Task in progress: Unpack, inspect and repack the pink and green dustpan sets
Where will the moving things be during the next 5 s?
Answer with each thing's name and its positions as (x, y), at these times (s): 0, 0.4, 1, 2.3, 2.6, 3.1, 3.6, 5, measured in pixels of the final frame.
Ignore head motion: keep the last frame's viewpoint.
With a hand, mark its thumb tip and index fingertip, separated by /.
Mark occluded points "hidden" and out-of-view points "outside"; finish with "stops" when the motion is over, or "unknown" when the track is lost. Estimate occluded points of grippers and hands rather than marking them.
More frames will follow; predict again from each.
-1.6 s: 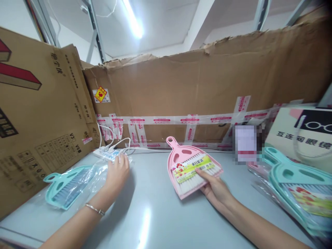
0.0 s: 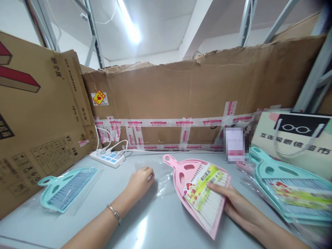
pink dustpan: (200, 190) (191, 201) (178, 181) (170, 170) (173, 165) (169, 161) (171, 164) (181, 167)
pink brush with white bristles: (200, 190) (192, 200) (178, 182) (170, 172) (173, 165) (169, 162) (171, 165) (181, 167)
colorful paper label with white back: (205, 186) (195, 196) (180, 178) (172, 168) (175, 164) (171, 160) (173, 167) (181, 164)
clear plastic bag: (158, 178) (151, 166) (164, 163) (170, 164) (172, 172) (168, 159) (170, 163) (105, 145)
left hand: (150, 175)/(152, 178) (158, 174)/(159, 177) (163, 180)/(162, 167) (161, 179)/(164, 167) (158, 171)/(158, 173) (157, 172)/(157, 170) (158, 176)/(150, 158) (94, 148)/(79, 146)
right hand: (206, 182)/(200, 175) (196, 190)/(191, 185) (182, 179)/(183, 175) (188, 179)/(182, 169) (187, 173)/(186, 173) (189, 176)/(186, 164) (187, 177)/(183, 168) (194, 171)/(195, 169)

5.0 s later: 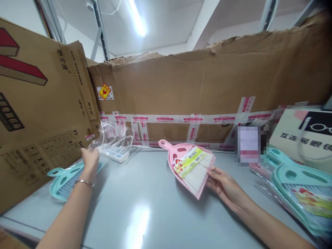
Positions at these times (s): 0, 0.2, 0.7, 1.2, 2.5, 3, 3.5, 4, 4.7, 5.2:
pink dustpan: (189, 166) (185, 167) (175, 171) (173, 177) (146, 171) (155, 161) stops
pink brush with white bristles: (189, 166) (189, 167) (174, 168) (169, 169) hidden (184, 184) stops
colorful paper label with white back: (189, 163) (188, 163) (190, 165) (223, 179) stops
clear plastic bag: (110, 140) (118, 150) (119, 161) stops
green dustpan: (303, 190) (303, 190) (303, 190) (303, 190) (303, 190) (303, 190) (301, 169) (180, 156) (185, 156) (192, 159)
green brush with blue bristles: (303, 188) (303, 188) (303, 188) (303, 188) (303, 188) (303, 188) (299, 165) (180, 155) (185, 154) (192, 158)
colorful paper label with white back: (312, 201) (312, 201) (312, 201) (312, 201) (312, 201) (312, 201) (309, 177) (184, 158) (189, 154) (198, 160)
clear plastic bag: (306, 198) (306, 198) (306, 198) (306, 198) (306, 198) (306, 198) (306, 175) (185, 164) (190, 161) (197, 165)
left hand: (100, 143)/(85, 140) (131, 145)/(124, 136) (158, 160)/(158, 148) (166, 168)/(163, 155) (132, 186)/(141, 185) (140, 169)/(148, 163) (162, 165)/(164, 160) (167, 154)/(166, 160) (166, 155)/(168, 161) (172, 159)/(175, 164)
right hand: (203, 171)/(205, 168) (200, 171)/(200, 169) (189, 165)/(191, 166) (168, 174)/(165, 160) unknown

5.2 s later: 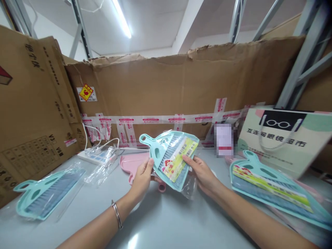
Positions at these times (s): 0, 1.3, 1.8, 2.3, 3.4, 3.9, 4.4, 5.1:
green dustpan: (173, 158) (150, 148) (143, 160) (140, 161) (125, 162) stops
green brush with blue bristles: (173, 156) (169, 148) (164, 168) stops
colorful paper label with white back: (179, 158) hidden (212, 168) stops
clear plastic bag: (178, 163) (96, 160) (96, 160) (96, 160) (96, 160) hidden hidden hidden
green dustpan: (271, 185) (271, 185) (271, 185) (271, 185) (162, 161) (162, 160) (161, 159) (139, 157)
green brush with blue bristles: (270, 183) (270, 183) (270, 183) (270, 183) (162, 160) (162, 158) (161, 157) (168, 160)
colorful paper label with white back: (271, 186) (271, 186) (271, 186) (271, 186) (163, 160) (201, 164) stops
clear plastic bag: (276, 190) (276, 190) (276, 190) (276, 190) (164, 167) (100, 153) (94, 162) (94, 162)
left hand: (156, 159)/(159, 163) (142, 157)/(137, 145) (130, 171)/(135, 172) (138, 157)/(144, 156) (148, 154)/(145, 155) (107, 143)/(86, 137) (151, 159)/(152, 148) (132, 159)/(135, 159)
right hand: (183, 155)/(179, 158) (173, 148)/(167, 145) (182, 169)/(165, 167) (270, 171)/(279, 176) (172, 160)/(176, 159) unknown

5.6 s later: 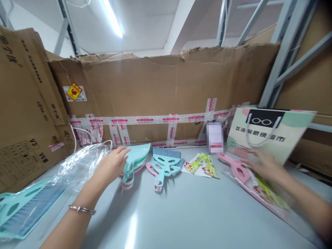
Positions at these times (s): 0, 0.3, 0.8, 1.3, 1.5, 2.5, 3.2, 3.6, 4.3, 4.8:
pink dustpan: (255, 183) (257, 183) hidden (162, 158) (158, 157) (163, 154) (187, 145) (162, 158) (142, 170) (149, 190)
pink brush with white bristles: (252, 180) (254, 181) hidden (162, 157) (157, 156) (162, 153) (187, 145) (160, 155) hidden hidden
colorful paper label with white back: (266, 190) (262, 186) (216, 167) (175, 162) (165, 161) (170, 158) (193, 179) stops
clear plastic bag: (267, 194) (270, 195) hidden (167, 159) (161, 156) (165, 151) (90, 164) (84, 169) stops
left hand: (124, 156)/(131, 151) (129, 155)/(135, 152) (152, 159)/(152, 151) unknown
right hand: (235, 157)/(236, 154) (248, 161)/(252, 163) (214, 138)/(214, 140) (174, 153)/(174, 153) (171, 157)/(170, 161) (184, 157)/(182, 158) (206, 143)/(205, 146) (175, 155)/(172, 155) (201, 143)/(204, 140) (203, 143)/(211, 147)

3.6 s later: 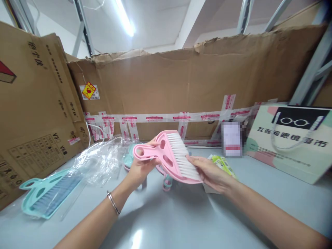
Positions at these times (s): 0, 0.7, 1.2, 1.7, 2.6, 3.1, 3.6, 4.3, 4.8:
pink dustpan: (174, 158) (151, 168) (159, 189) (161, 186) (176, 202) (183, 204) (181, 202) (171, 192) (171, 192)
pink brush with white bristles: (171, 155) (215, 149) (215, 149) (219, 145) (175, 192) (181, 195) (180, 194) (170, 185) (170, 185)
colorful paper label with white back: (210, 187) (210, 187) (210, 187) (210, 187) (210, 187) (210, 187) (210, 187) (210, 187) (202, 173)
left hand: (162, 160)/(160, 144) (134, 143)/(139, 134) (153, 159)/(160, 154) (155, 157)/(158, 151) (170, 168)/(171, 162) (171, 171)/(174, 173) (171, 171)/(174, 175) (162, 165)/(167, 166) (163, 165)/(166, 161)
right hand: (187, 155)/(183, 155) (217, 144)/(220, 141) (219, 145)/(228, 149) (230, 137)/(232, 147) (181, 171)/(180, 175) (176, 163)/(171, 165) (179, 158)/(174, 161) (212, 197)/(200, 173) (215, 181)/(200, 173)

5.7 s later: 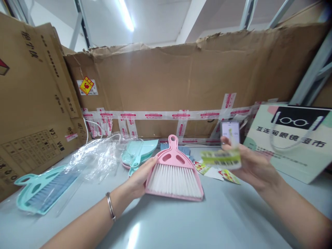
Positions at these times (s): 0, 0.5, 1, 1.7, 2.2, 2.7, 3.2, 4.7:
pink dustpan: (174, 174) (183, 185) (173, 162) (190, 155) (192, 155) (182, 165) (172, 178) (173, 160)
pink brush with white bristles: (174, 168) (183, 178) (172, 158) (188, 151) (189, 151) (180, 160) (171, 173) (172, 156)
colorful paper label with white back: (222, 158) (189, 191) (172, 165) (192, 158) (195, 158) (189, 168) (179, 177) (179, 159)
clear plastic bag: (98, 158) (98, 158) (98, 158) (98, 158) (98, 158) (120, 137) (148, 134) (170, 147)
left hand: (159, 155)/(165, 158) (170, 167)/(173, 161) (164, 163)/(160, 150) (148, 150)/(147, 143) (133, 151)/(129, 153) (128, 145)/(133, 136) (145, 152)/(156, 143) (165, 162)/(163, 155)
right hand: (226, 147)/(221, 147) (177, 182)/(173, 173) (196, 154)/(208, 140) (189, 163)/(189, 156) (192, 162)/(193, 155) (186, 169)/(185, 165) (180, 177)/(175, 175) unknown

